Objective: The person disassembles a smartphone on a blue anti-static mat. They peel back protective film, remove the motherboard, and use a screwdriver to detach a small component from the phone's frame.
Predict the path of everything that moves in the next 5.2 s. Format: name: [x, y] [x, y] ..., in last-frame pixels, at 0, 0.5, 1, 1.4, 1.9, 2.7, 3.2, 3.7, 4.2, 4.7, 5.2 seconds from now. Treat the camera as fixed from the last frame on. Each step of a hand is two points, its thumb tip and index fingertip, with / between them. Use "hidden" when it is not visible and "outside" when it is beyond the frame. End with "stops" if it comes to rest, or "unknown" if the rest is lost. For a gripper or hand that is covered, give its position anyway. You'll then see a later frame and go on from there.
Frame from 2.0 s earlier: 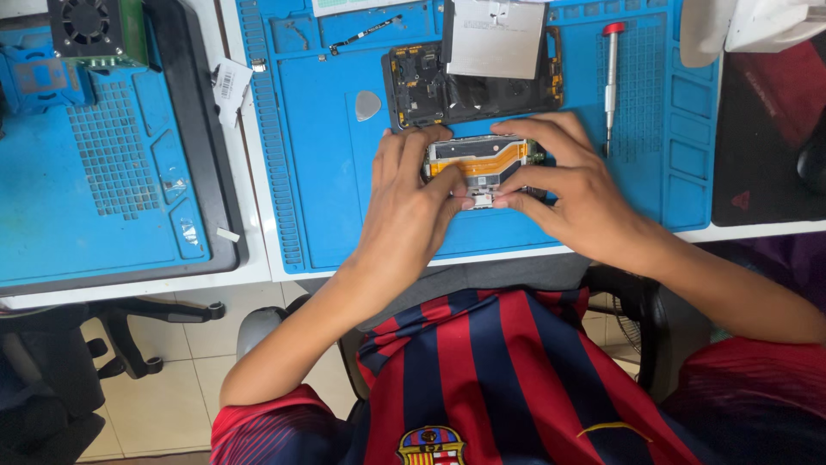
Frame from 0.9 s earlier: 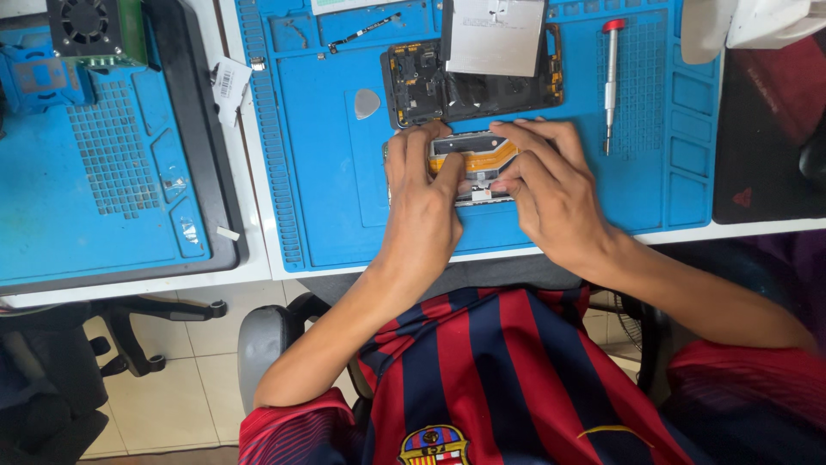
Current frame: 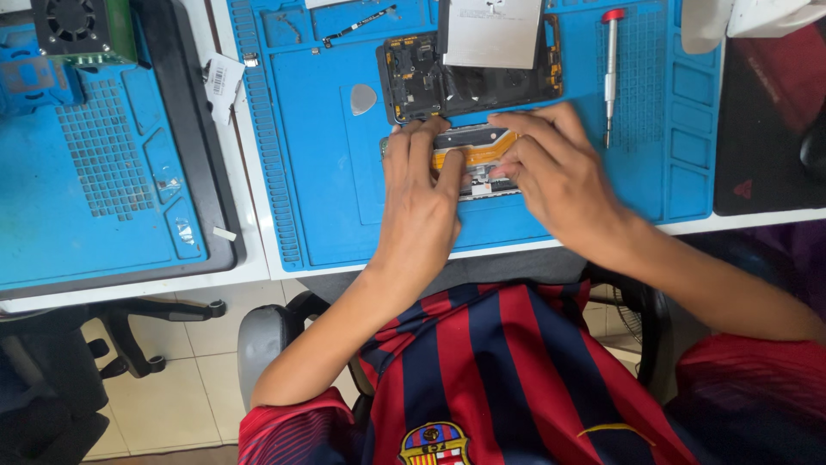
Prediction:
left hand: [445, 195]/[457, 150] [475, 220]/[450, 191] [468, 188]/[468, 161] [467, 183]/[456, 163] [468, 180]/[456, 163] [452, 189]/[456, 157] [463, 203]/[446, 183] [430, 206]/[449, 161] [442, 201]/[458, 162] [443, 189]/[452, 156] [445, 190]/[453, 153]
right hand: [505, 165]/[502, 162] [507, 195]/[511, 185] [512, 178]/[515, 176] [519, 170]/[510, 172] [512, 168]/[510, 166] [509, 158]/[516, 155] [510, 193]/[488, 170] [469, 203]/[471, 184] [489, 174]/[481, 165] [484, 171]/[475, 170] [476, 167]/[472, 163]

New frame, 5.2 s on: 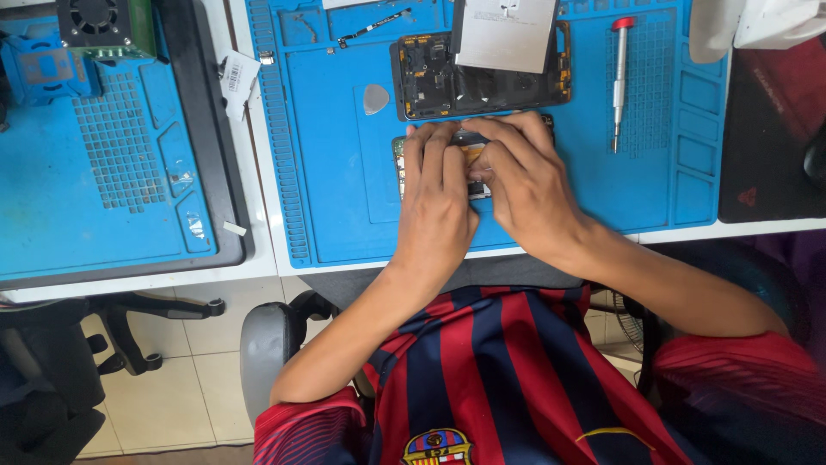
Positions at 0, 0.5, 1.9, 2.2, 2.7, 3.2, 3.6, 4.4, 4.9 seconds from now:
opened smartphone frame with motherboard: [475, 164] [475, 177] [484, 175] [485, 175] [483, 176] [478, 177] stops
clear protective film: [475, 167] [473, 163] [496, 164] [497, 162] [494, 153] [491, 150] [488, 151] [493, 160] [486, 155]
left hand: [454, 190]/[463, 153] [455, 181]/[463, 154] [457, 177]/[467, 154] [457, 175]/[465, 153] [454, 169]/[460, 150] [462, 161]/[456, 152] [462, 153]/[458, 145] [463, 173]/[462, 162] [458, 160]/[451, 153]
right hand: [486, 168]/[482, 164] [480, 160]/[478, 157] [535, 162]/[537, 163] [529, 158]/[526, 154] [536, 136]/[538, 146] [532, 129]/[528, 133] [522, 133]/[531, 133] [527, 154]/[529, 146] [519, 141]/[526, 136]

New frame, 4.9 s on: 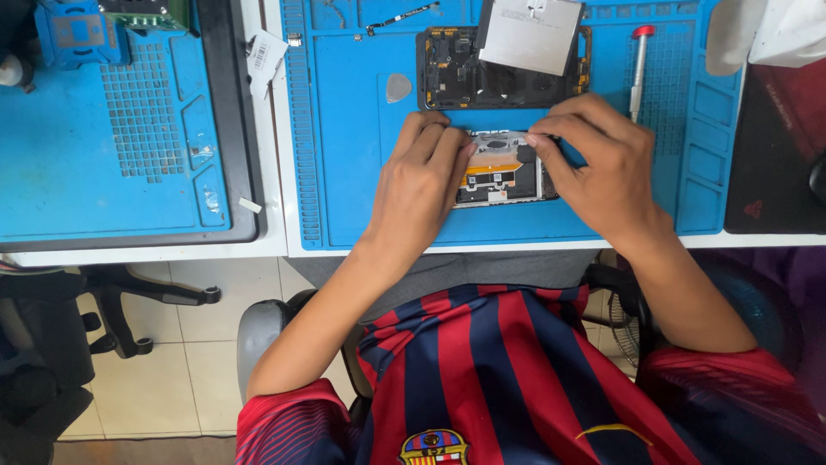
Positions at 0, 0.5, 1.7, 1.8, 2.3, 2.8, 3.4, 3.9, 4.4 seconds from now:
opened smartphone frame with motherboard: [485, 169] [486, 173] [486, 181] stops
clear protective film: [498, 147] [497, 151] [499, 159] [498, 158] [493, 160] stops
left hand: [472, 149]/[465, 141] [471, 156]/[463, 151] [478, 168]/[468, 169] [476, 162]/[471, 157] [472, 160]/[462, 158] [477, 169]/[460, 165] [473, 171]/[457, 173] [470, 169]/[455, 164] [471, 163]/[455, 161]
right hand: [530, 137]/[538, 132] [525, 145]/[534, 136] [525, 150]/[534, 145] [525, 149]/[534, 147] [520, 153]/[529, 151] [522, 151]/[531, 147] [518, 154]/[526, 147] [515, 153]/[526, 141] [520, 146]/[534, 145]

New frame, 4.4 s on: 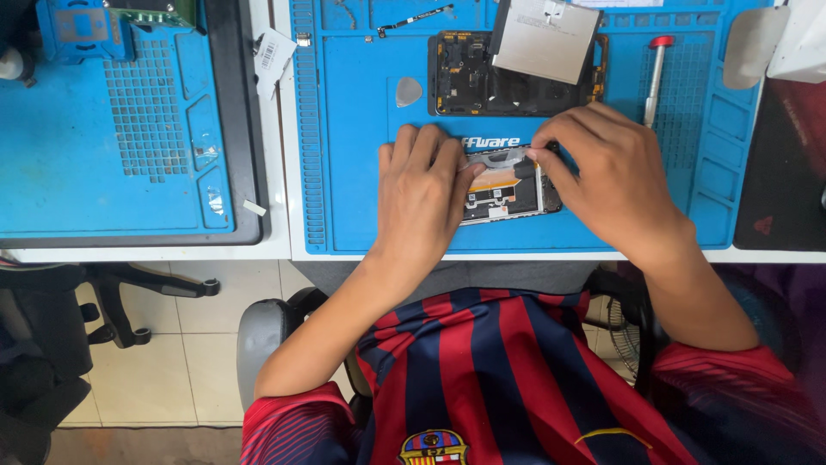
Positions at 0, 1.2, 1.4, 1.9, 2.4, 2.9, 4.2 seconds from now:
opened smartphone frame with motherboard: [489, 185] [510, 194] [510, 192] [513, 206] [490, 187] [485, 208] [480, 212]
clear protective film: [498, 161] [506, 169] [509, 170] [518, 184] [497, 163] [491, 189] [484, 189]
left hand: [479, 166]/[463, 164] [468, 213]/[452, 169] [234, 322]/[200, 323] outside [331, 389]/[311, 407] outside [303, 270]/[235, 246]
right hand: [529, 151]/[544, 150] [536, 181]/[544, 145] [541, 181]/[551, 149] [509, 204]/[558, 173] [487, 187]/[536, 156] [475, 215]/[505, 166] [506, 233]/[513, 159]

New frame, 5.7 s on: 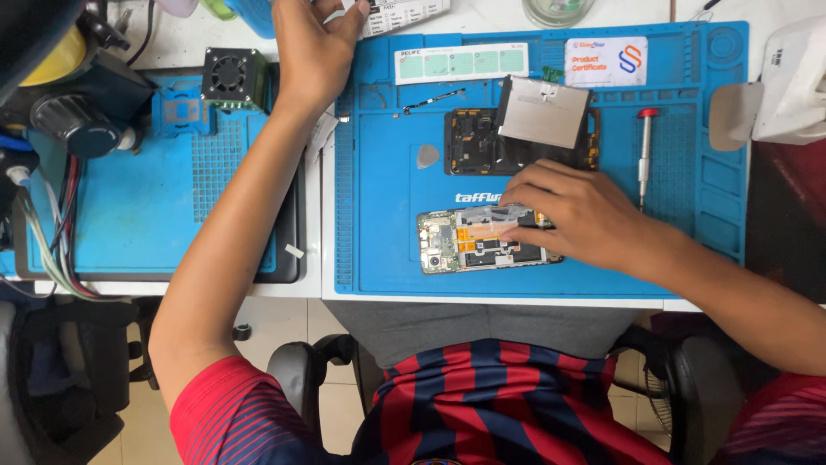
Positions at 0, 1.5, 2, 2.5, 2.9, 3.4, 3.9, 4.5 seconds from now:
clear protective film: [492, 218] [493, 215] [493, 216] [487, 219] [481, 216] [480, 222] [476, 227] [483, 219]
white printed paper packet: [395, 12] [400, 13] [391, 7] outside [159, 145] [62, 236] outside hidden
left hand: [365, 4]/outside outside outside [376, 26]/outside [178, 151]/[172, 148] [91, 275]/[66, 258] outside outside
right hand: [507, 238]/[507, 203] [504, 232]/[503, 202] [508, 233]/[507, 205] [509, 237]/[507, 209] [505, 233]/[502, 206] [499, 236]/[497, 206] [485, 243]/[485, 211] [504, 234]/[499, 205]

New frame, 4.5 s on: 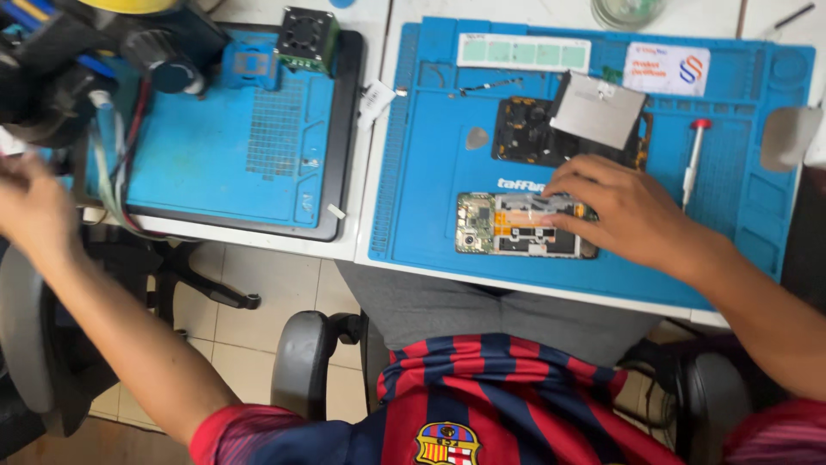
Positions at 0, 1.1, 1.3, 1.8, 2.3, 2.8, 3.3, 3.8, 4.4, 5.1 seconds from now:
opened smartphone frame with motherboard: [527, 225] [540, 210] [540, 210] [539, 212] [541, 206] [555, 175] [548, 184] [554, 174] [555, 188] [556, 197]
clear protective film: [532, 205] [546, 188] [546, 188] [546, 188] [549, 188] [592, 172] [578, 214] [571, 204] [577, 213] [580, 218]
left hand: [36, 193]/[25, 191] [505, 245]/[522, 209] [507, 246]/[524, 211] [499, 248]/[514, 172] [494, 238]/[499, 132] [552, 207]/[538, 149] [539, 190]/[540, 163] [543, 195]/[543, 171] [543, 198]/[545, 173] [545, 205]/[546, 182]
right hand: [550, 224]/[549, 195] [561, 236]/[565, 212] [565, 250]/[571, 218] [575, 261]/[585, 223] [557, 270]/[571, 182] [534, 233]/[621, 138] [603, 148]/[614, 136] [597, 137]/[603, 131] [600, 144]/[604, 139] [597, 159]/[605, 150]

